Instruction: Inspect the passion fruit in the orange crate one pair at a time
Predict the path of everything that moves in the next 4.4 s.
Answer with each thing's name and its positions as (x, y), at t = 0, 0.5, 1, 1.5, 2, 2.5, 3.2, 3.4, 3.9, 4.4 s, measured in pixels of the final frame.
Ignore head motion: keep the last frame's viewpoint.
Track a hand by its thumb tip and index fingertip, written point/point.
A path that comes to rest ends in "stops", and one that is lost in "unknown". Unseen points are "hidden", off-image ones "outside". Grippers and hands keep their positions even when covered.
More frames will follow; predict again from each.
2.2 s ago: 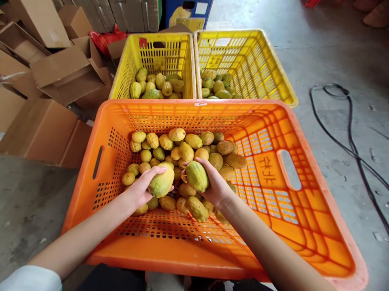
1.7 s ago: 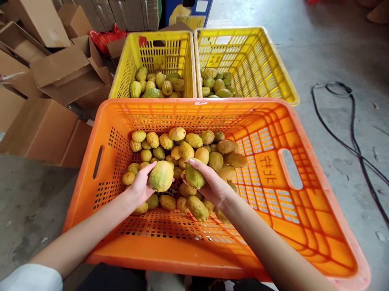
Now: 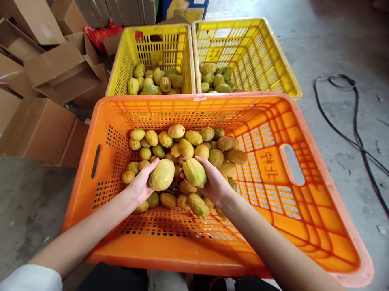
large yellow passion fruit: (162, 175) (158, 176) (158, 177) (156, 178) (157, 179) (157, 179) (160, 186) (159, 181) stops
left hand: (160, 160)/(167, 161) (163, 160)/(168, 167) (157, 161)/(168, 165) (156, 161)/(167, 166) (163, 163)/(165, 167) (159, 161)/(168, 168) (168, 170)/(170, 172) (166, 165)/(167, 168) (155, 164)/(164, 166) (161, 160)/(166, 166)
right hand: (194, 157)/(184, 159) (186, 158)/(185, 158) (192, 156)/(183, 160) (196, 157)/(188, 159) (181, 166)/(188, 160) (189, 158)/(187, 162) (191, 157)/(184, 161) (190, 159)/(184, 162) (189, 158)/(184, 161) (188, 156)/(183, 161)

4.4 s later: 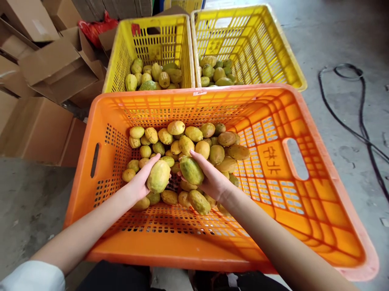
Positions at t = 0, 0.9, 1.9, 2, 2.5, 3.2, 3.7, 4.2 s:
right hand: (188, 152)/(183, 158) (193, 157)/(186, 158) (185, 153)/(184, 159) (188, 152)/(186, 157) (193, 152)/(190, 157) (186, 154)/(186, 158) (184, 161)/(185, 163) (185, 159)/(184, 159)

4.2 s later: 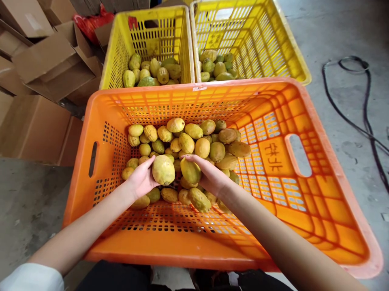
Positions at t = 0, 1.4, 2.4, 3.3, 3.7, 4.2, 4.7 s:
large yellow passion fruit: (163, 170) (155, 170) (158, 174) stops
left hand: (156, 156)/(166, 157) (155, 157)/(166, 157) (161, 161)/(166, 163) (159, 160)/(166, 161) (165, 162)/(167, 163) (156, 159)/(162, 162) (157, 160)/(166, 164)

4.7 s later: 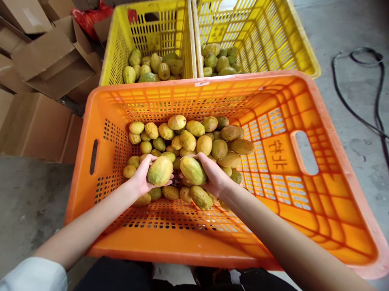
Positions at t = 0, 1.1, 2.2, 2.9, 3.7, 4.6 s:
left hand: (158, 157)/(168, 162) (157, 157)/(168, 159) (162, 155)/(163, 159) (165, 158)/(168, 163) (156, 152)/(167, 157) (159, 153)/(162, 156)
right hand: (190, 155)/(184, 158) (189, 156)/(186, 159) (185, 156)/(187, 156) (184, 153)/(182, 156) (191, 149)/(186, 154) (189, 146)/(187, 152)

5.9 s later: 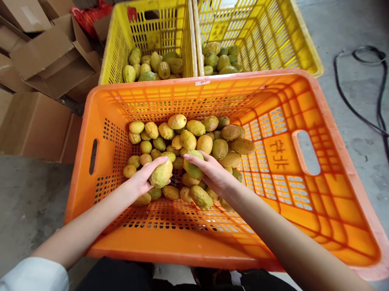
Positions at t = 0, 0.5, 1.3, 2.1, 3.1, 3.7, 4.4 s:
left hand: (167, 158)/(167, 160) (159, 157)/(167, 161) (160, 157)/(164, 163) (164, 153)/(167, 157) (158, 156)/(164, 158) (163, 157)/(167, 160) (168, 157)/(169, 161)

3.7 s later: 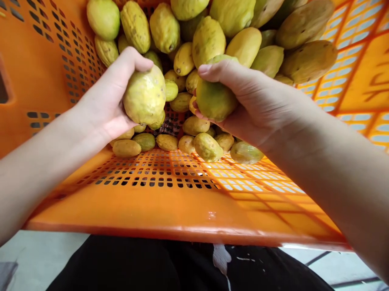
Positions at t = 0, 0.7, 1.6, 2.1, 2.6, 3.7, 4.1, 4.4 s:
large yellow passion fruit: (145, 95) (148, 99) (147, 100) (145, 103) (147, 105) (146, 109) stops
green passion fruit: (217, 91) (214, 81) (217, 75) (208, 75) (211, 76) (207, 88) (205, 91) (209, 93)
left hand: (150, 68)/(159, 72) (160, 62)/(163, 77) (152, 66)/(156, 73) (144, 73)/(154, 81) (150, 76)/(155, 82) unknown
right hand: (197, 67)/(201, 61) (196, 59)/(197, 57) (193, 47)/(202, 52) (198, 43)/(198, 51) (200, 49)/(200, 56) (211, 55)/(201, 68) (197, 53)/(197, 63) (209, 56)/(198, 76)

